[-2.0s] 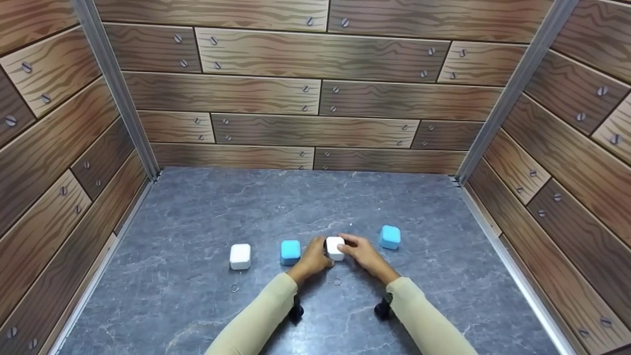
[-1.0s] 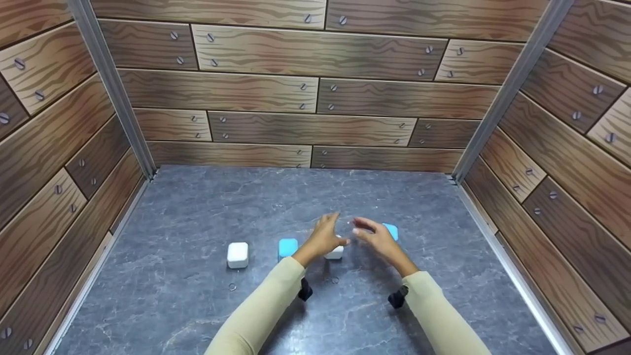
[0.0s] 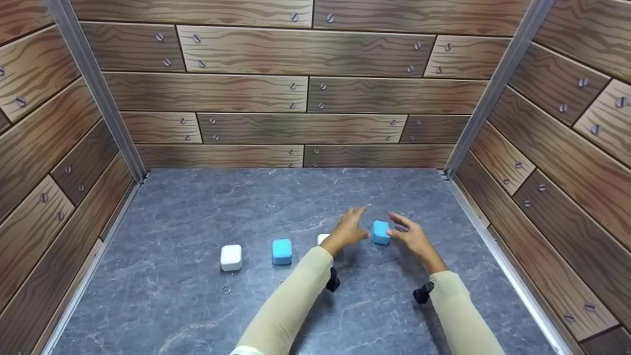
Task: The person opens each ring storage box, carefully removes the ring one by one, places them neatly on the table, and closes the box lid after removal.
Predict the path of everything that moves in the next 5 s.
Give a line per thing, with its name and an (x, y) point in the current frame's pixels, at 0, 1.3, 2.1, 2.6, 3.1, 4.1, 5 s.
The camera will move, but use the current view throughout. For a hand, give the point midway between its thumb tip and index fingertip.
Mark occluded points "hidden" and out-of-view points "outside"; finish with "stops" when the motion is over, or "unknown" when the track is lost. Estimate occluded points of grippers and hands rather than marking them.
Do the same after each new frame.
blue ring box: (381, 232) (381, 231) (380, 235) (376, 238) (374, 240) stops
left hand: (376, 224) (384, 235) (383, 239) (380, 243) (377, 245) (375, 247) (375, 249)
right hand: (396, 225) (394, 233) (392, 237) (388, 240) (386, 243) stops

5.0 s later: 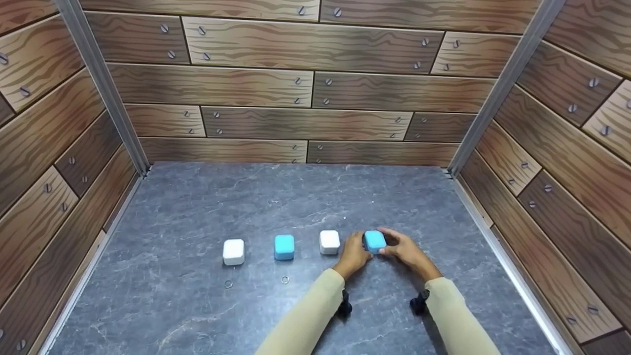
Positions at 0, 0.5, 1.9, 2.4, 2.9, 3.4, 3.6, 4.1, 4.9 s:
right hand: (386, 242) (385, 240) (385, 231) (386, 229) (386, 228) (390, 230) (391, 234) (384, 244) (383, 246)

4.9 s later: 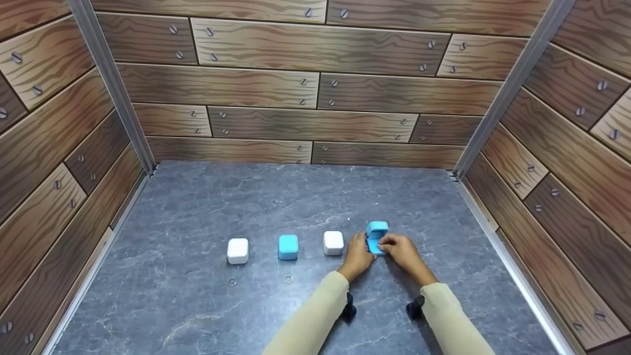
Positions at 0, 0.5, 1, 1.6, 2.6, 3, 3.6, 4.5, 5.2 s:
small silver ring: (379, 247) (379, 246) (380, 246) (383, 246) (382, 271) (383, 275) stops
right hand: (387, 248) (388, 247) (388, 247) (390, 245) (389, 268) (390, 272) (389, 272) (397, 226) (390, 223)

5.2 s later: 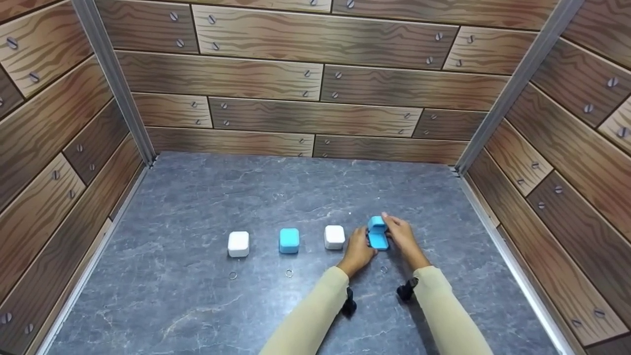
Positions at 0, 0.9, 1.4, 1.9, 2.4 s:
right hand: (391, 219) (391, 224) (391, 228) (389, 235) (389, 237)

